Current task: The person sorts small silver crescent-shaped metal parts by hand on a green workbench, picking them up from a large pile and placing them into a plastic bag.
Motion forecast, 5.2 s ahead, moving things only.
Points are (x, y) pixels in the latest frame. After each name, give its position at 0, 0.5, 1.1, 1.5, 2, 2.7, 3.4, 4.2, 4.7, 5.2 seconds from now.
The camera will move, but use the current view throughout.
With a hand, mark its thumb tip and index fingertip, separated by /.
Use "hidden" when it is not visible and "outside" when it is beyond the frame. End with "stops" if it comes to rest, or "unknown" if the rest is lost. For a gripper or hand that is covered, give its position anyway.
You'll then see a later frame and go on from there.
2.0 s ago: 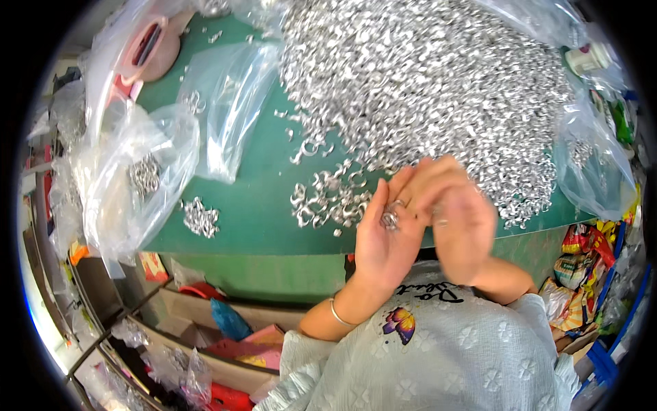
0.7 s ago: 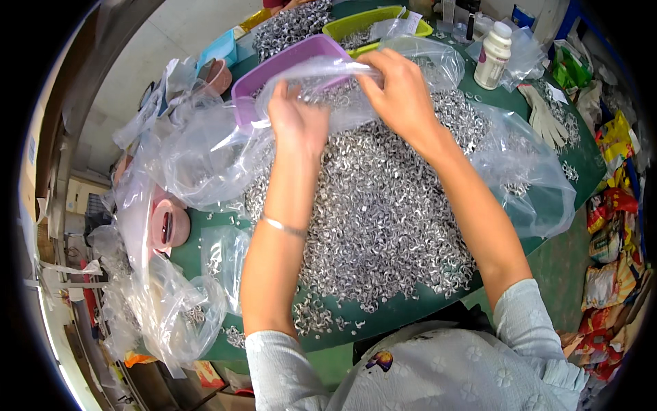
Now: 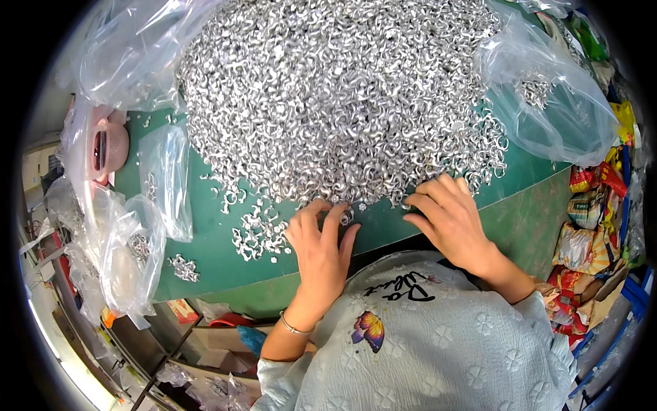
handful of silver crescent parts: hidden hidden hidden hidden hidden hidden (334, 240) hidden hidden (306, 258)
left hand: (350, 228)/(345, 207) (331, 236)/(314, 222) (329, 248)/(312, 230) (345, 238)/(336, 225) (365, 223)/(367, 214) (360, 227)/(358, 212) (333, 247)/(329, 239) (345, 226)/(338, 219) (348, 222)/(340, 216) (295, 254)/(305, 259)
right hand: (413, 215)/(414, 204) (409, 209)/(409, 203) (407, 216)/(408, 202) (420, 211)/(423, 204) (425, 203)/(418, 189) (395, 213)/(393, 203) (376, 218)/(379, 212) (375, 223)/(380, 215) (368, 217)/(366, 205) (377, 192)/(366, 208)

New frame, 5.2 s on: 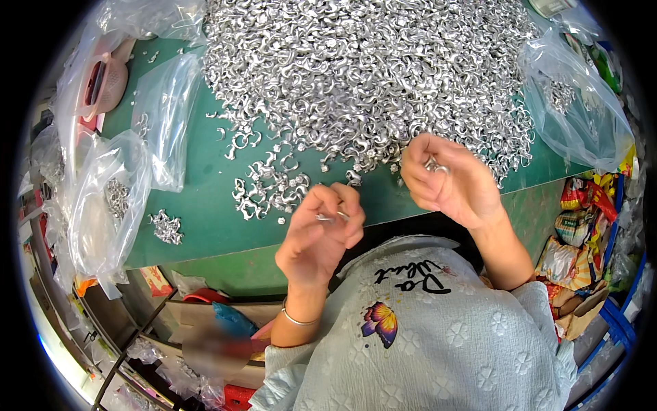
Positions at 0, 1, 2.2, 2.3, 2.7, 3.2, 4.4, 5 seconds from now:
left hand: (320, 210)/(328, 219) (348, 194)/(346, 182) (338, 221)/(331, 213) (334, 217)/(325, 210) (326, 216)/(317, 206) (327, 214)/(314, 204) (321, 223)/(314, 214) (312, 214)/(308, 210)
right hand: (426, 149)/(412, 165) (392, 195)/(392, 184) (371, 193)/(363, 171) (361, 201)/(353, 182) (342, 206)/(336, 188) (344, 199)/(341, 188) (349, 186)/(338, 167) (328, 195)/(326, 184)

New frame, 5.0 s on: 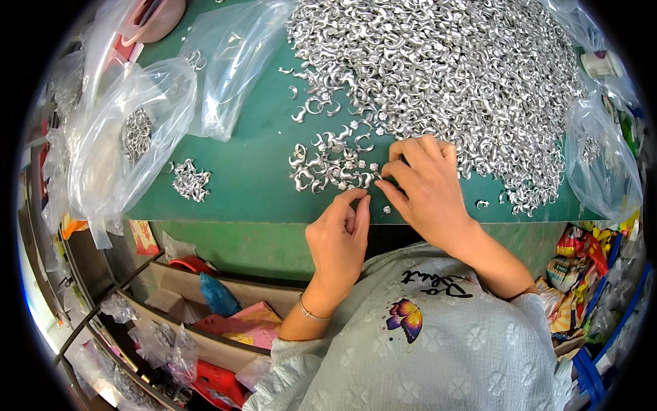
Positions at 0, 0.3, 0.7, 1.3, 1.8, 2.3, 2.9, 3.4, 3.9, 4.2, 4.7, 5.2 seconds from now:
left hand: (362, 201)/(361, 196) (369, 210)/(367, 206) (366, 207)/(365, 201) (433, 218)/(440, 217) (378, 184)/(378, 176) (395, 206)/(395, 194) (360, 202)/(355, 189) (350, 194)/(340, 183) (329, 175)/(319, 164) (300, 163)/(294, 154) (325, 176)/(319, 160) (346, 187)/(339, 174)
right hand: (386, 185)/(389, 174) (381, 186)/(384, 176) (384, 181)/(386, 175) (493, 207)/(510, 189) (418, 211)/(445, 165) (415, 196)/(425, 148) (380, 196)/(376, 147) (403, 194)/(407, 144) (349, 199)/(344, 158) (357, 191)/(341, 168) (377, 191)/(361, 169) (397, 173)/(378, 152)

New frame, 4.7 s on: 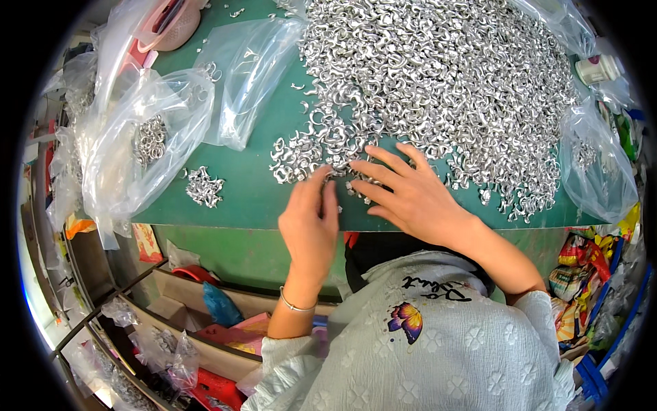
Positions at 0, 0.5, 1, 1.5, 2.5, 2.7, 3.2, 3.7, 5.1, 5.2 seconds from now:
left hand: (333, 187)/(327, 172) (351, 198)/(346, 185) (365, 200)/(355, 186) (344, 195)/(341, 185) (346, 183)/(340, 171) (341, 183)/(334, 170) (351, 193)/(345, 182) (360, 188)/(359, 173) (374, 193)/(394, 196) (372, 194)/(391, 196)
right hand: (381, 202)/(366, 180) (399, 184)/(382, 164) (401, 187)/(399, 176) (384, 177)/(386, 168) (379, 173)/(371, 167) (388, 167)/(386, 159) (382, 169)/(377, 159) (406, 165)/(403, 154) (389, 161)/(395, 156) (394, 162)/(399, 156)

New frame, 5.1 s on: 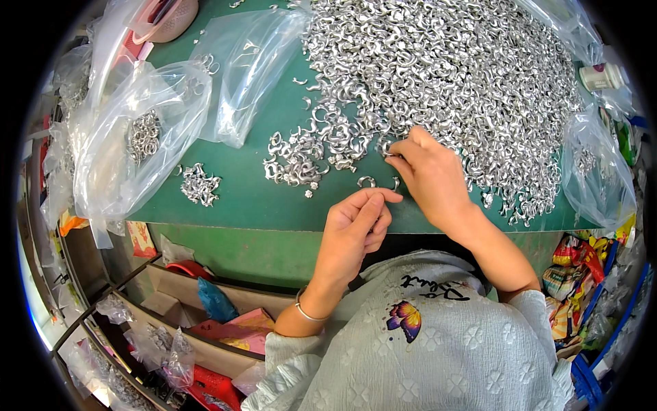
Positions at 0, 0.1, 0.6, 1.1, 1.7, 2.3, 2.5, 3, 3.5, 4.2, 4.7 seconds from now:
small bunch of silver crescent parts: hidden hidden hidden (435, 162) (407, 159) (447, 161) (435, 150) hidden hidden hidden hidden
left hand: (378, 194)/(399, 197) (376, 195)/(395, 197) (368, 196)/(386, 195) (359, 193)/(381, 184) (359, 199)/(376, 185) (357, 198)/(373, 184) (351, 192)/(363, 177) (352, 186)/(351, 176) (355, 183)/(348, 157) (355, 185)/(349, 172) (350, 184)/(340, 175)
right hand: (393, 161)/(399, 155) (398, 162)/(404, 156) (401, 182)/(401, 171) (436, 132)/(436, 158) (385, 154)/(387, 148) (440, 131)/(430, 139) (401, 143)/(391, 135) (392, 158)/(387, 136) (394, 146)/(392, 135) (375, 149)/(378, 145) (369, 169)/(367, 159)

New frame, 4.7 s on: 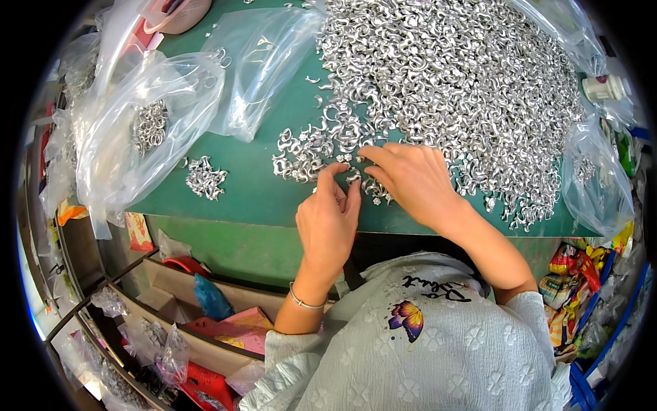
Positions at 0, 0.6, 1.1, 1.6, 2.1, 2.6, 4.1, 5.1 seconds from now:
handful of silver crescent parts: hidden (336, 203) (320, 208) (321, 202) (323, 212) hidden hidden (378, 232)
left hand: (356, 184)/(346, 174) (354, 184)/(346, 178) (336, 184)/(334, 180) (338, 185)/(337, 180) (340, 188)/(342, 182) (352, 154)/(343, 137) (351, 171)/(343, 164) (374, 181)/(399, 192)
right hand: (376, 170)/(374, 160) (373, 163)/(374, 157) (363, 166)/(364, 161) (384, 164)/(383, 145) (367, 158)/(375, 155) (373, 124)/(364, 124) (384, 147)/(379, 136) (380, 215)/(380, 215)

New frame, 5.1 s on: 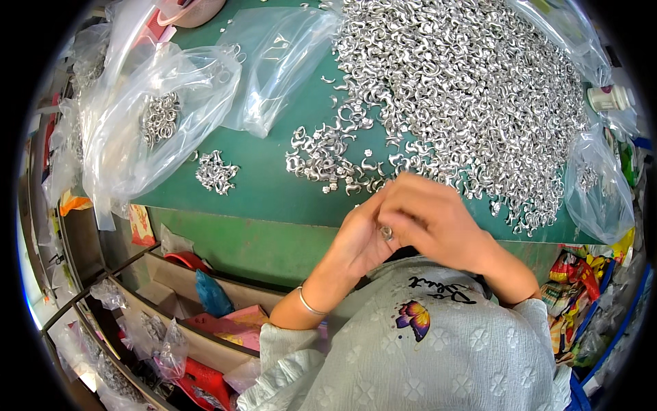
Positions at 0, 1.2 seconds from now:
handful of silver crescent parts: (387, 232) (339, 212)
left hand: (384, 182)/(409, 193) (357, 183)/(367, 174)
right hand: (391, 214)/(391, 214) (372, 126)/(372, 121)

